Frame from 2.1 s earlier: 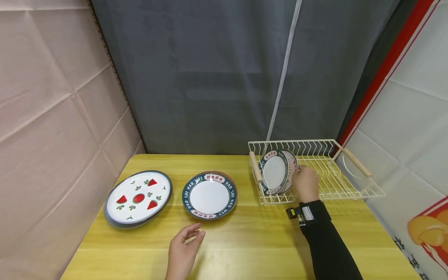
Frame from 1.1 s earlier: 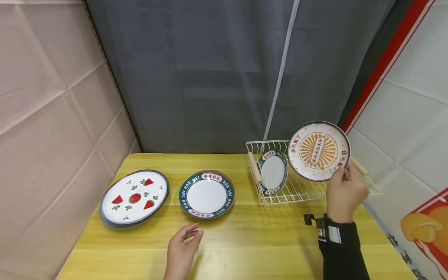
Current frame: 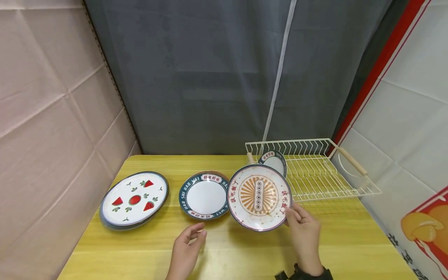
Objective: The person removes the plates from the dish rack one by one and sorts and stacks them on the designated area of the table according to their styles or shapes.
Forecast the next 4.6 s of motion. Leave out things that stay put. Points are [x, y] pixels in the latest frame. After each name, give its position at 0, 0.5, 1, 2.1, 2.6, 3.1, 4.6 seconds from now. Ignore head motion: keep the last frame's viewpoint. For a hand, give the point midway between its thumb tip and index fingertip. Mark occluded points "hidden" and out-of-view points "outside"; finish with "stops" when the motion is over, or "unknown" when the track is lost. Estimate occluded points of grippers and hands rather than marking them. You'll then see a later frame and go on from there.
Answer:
white plate with orange sunburst pattern: [259, 197] [246, 210] [237, 219] [233, 223] [225, 215] [206, 199] [208, 195]
left hand: [206, 230] [209, 229] [210, 229] [206, 231] [199, 225] [185, 214] [190, 210]
right hand: [293, 206] [278, 217] [270, 223] [264, 227] [267, 225] [270, 226] [272, 227]

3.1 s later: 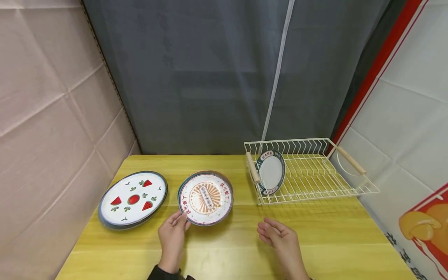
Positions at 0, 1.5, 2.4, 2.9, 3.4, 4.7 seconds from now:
small white plate with teal lettered rim: [270, 173] [270, 173] [270, 173] [270, 173] [270, 173] [280, 164]
left hand: [184, 213] [189, 210] [202, 223] stops
right hand: [268, 225] [270, 226] [286, 197] [293, 176] [289, 172] [303, 167]

